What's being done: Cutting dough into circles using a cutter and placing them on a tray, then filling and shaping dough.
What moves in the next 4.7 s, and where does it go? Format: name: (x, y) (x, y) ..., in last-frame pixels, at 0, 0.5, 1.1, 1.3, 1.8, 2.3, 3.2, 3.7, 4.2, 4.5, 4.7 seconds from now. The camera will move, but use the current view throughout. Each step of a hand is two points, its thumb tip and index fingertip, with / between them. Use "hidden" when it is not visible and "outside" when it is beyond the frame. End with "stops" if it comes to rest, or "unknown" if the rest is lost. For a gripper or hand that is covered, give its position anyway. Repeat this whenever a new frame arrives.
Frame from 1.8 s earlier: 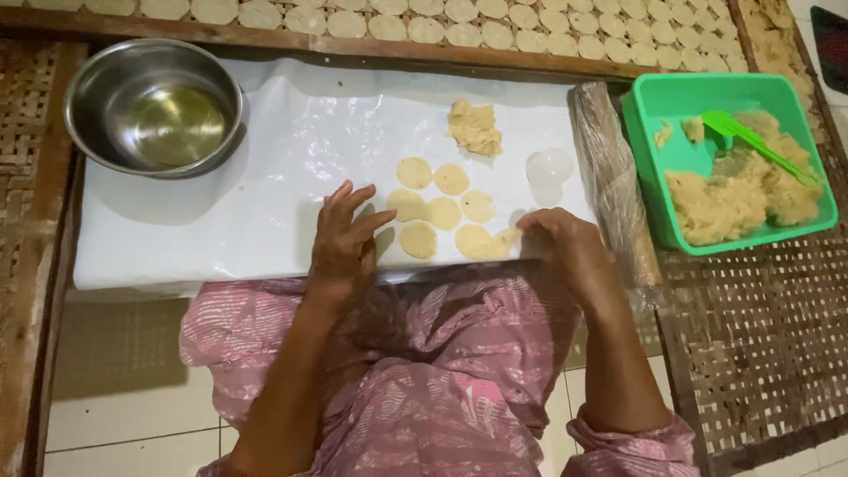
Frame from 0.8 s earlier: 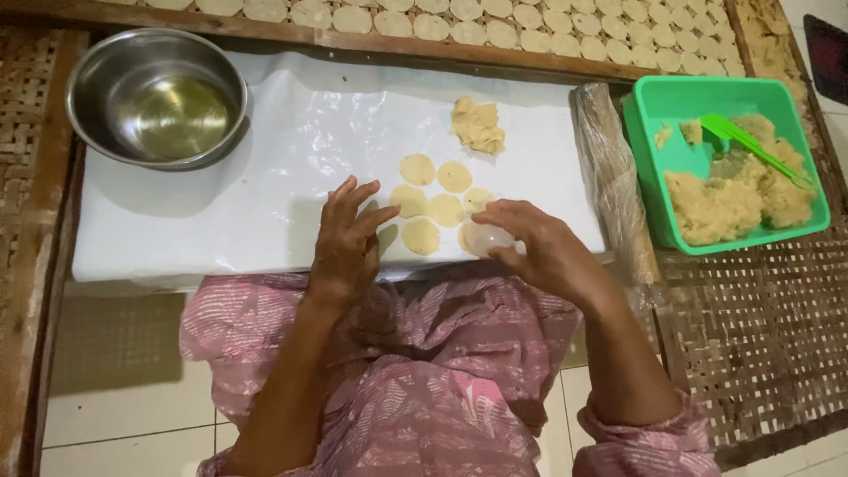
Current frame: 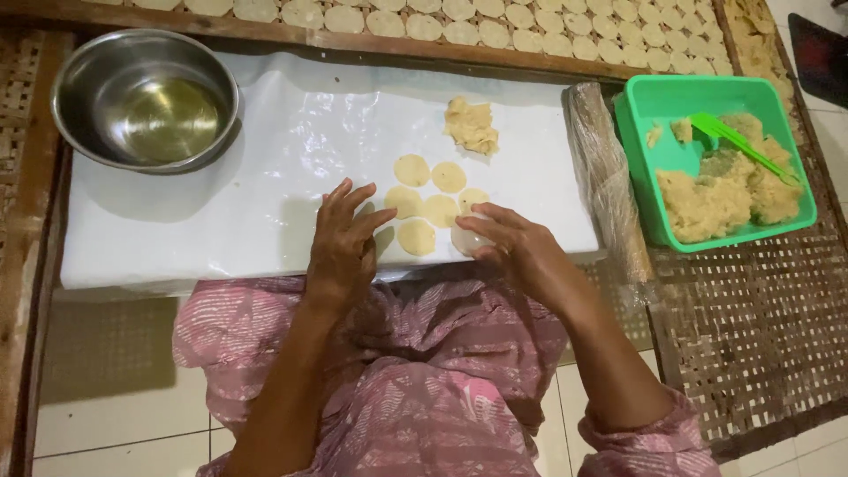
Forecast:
translucent plastic round cutter: (472, 237) (474, 236) (479, 230) (477, 231) (479, 230) (475, 229) (475, 214) (526, 171) (444, 195) stops
small dough scrap: hidden hidden (504, 234) (502, 238) (536, 193) hidden hidden hidden hidden hidden hidden
left hand: (366, 238)/(391, 210) (370, 236)/(395, 212) (470, 240)/(471, 211) (473, 244)/(470, 215) (471, 242)/(472, 212) (305, 207)/(325, 177) (316, 201)/(327, 172) (325, 197)/(327, 170) stops
right hand: (477, 253)/(458, 218) (479, 252)/(461, 217) (483, 265)/(498, 214) (490, 254)/(503, 227) (544, 207)/(547, 200) (483, 121)/(486, 115) (470, 242)/(456, 193) (518, 193)/(513, 140) (446, 219)/(428, 171) stops

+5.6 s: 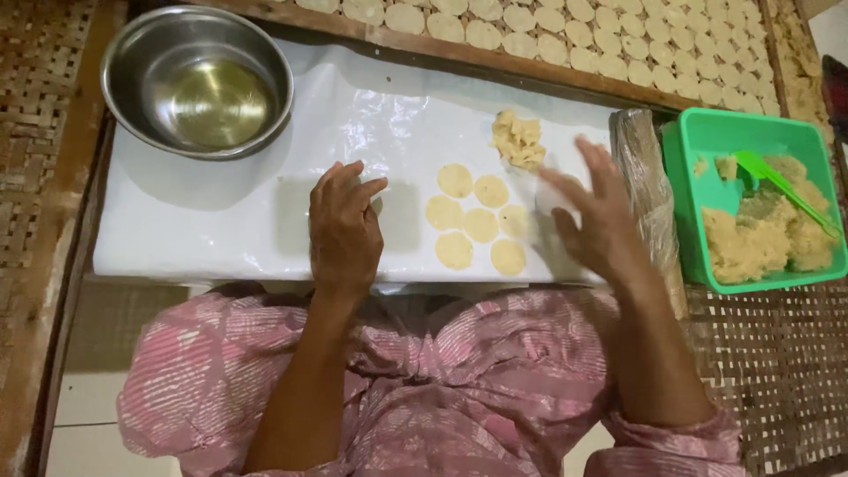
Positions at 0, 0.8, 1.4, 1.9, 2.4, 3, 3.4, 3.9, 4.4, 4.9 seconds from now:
right hand: (550, 219)/(544, 174) (497, 239)/(477, 224) (529, 177)/(528, 169) (480, 247)/(470, 239) (486, 243)/(466, 229) (483, 242)/(468, 227) (478, 244)/(470, 230) (469, 239)/(471, 228) (541, 148)/(533, 144) (560, 143)/(546, 138)

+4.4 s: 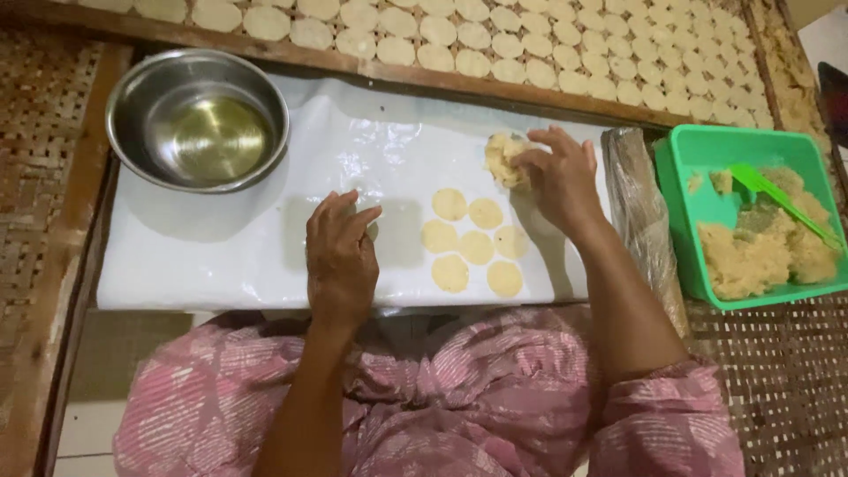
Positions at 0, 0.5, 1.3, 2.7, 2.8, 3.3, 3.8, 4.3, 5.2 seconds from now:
right hand: (528, 168)/(520, 164) (547, 162)/(533, 157) (555, 169)/(553, 141) (582, 168)/(560, 157) (578, 167)/(557, 159) (542, 173)/(525, 152) (578, 172)/(555, 159) (563, 157)/(537, 143) (557, 131)/(552, 91)

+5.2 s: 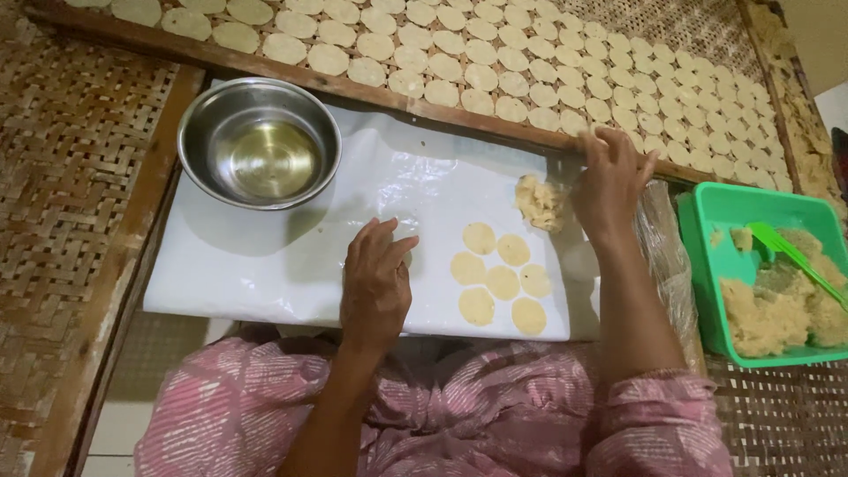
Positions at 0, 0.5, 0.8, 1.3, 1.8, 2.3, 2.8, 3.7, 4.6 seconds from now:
left hand: (400, 263)/(410, 239) (402, 263)/(414, 238) (403, 263)/(414, 238) (403, 263)/(414, 237) (404, 261)/(416, 236) (403, 259)/(414, 236) (400, 260)/(412, 239) (395, 268)/(401, 232) (391, 258)/(364, 198)
right hand: (586, 175)/(584, 139) (558, 189)/(545, 185) (554, 191)/(537, 178) (570, 195)/(547, 190) (556, 220)/(528, 206) (583, 202)/(556, 197) (445, 194)/(439, 122) (396, 193)/(406, 183) (391, 392)/(391, 315)

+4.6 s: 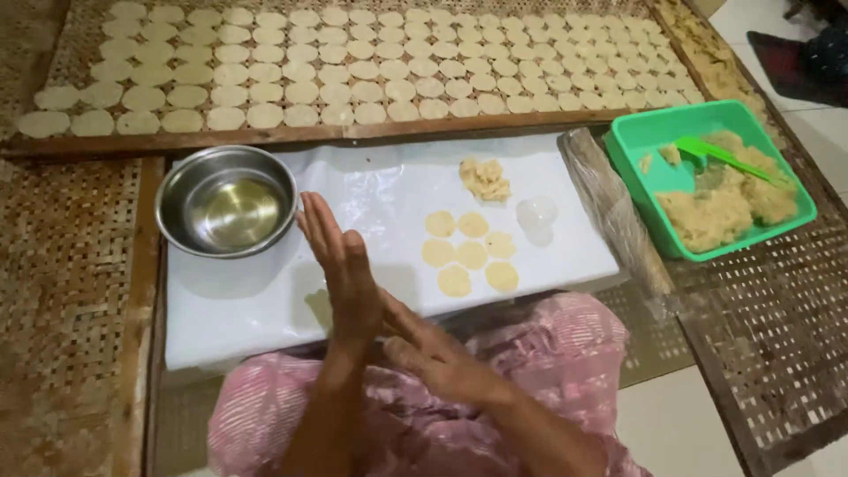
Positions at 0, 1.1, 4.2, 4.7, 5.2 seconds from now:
flat dough circle: (502, 277) (500, 256) (28, 52) (48, 52) (48, 52)
left hand: (351, 235)/(315, 196) (431, 281)/(415, 248) unknown
right hand: (386, 345)/(374, 287) (500, 261)/(499, 251) (64, 37)/(69, 38) (66, 36)/(79, 25) (99, 8)/(99, 9)

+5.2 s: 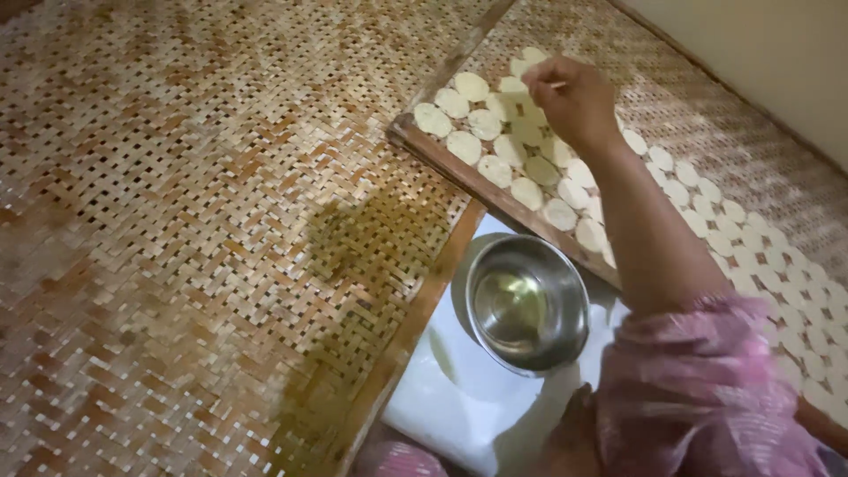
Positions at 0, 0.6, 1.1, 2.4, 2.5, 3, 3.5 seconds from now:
right hand: (534, 83)/(531, 82) outside outside outside outside/(766, 476) outside outside/(739, 452)

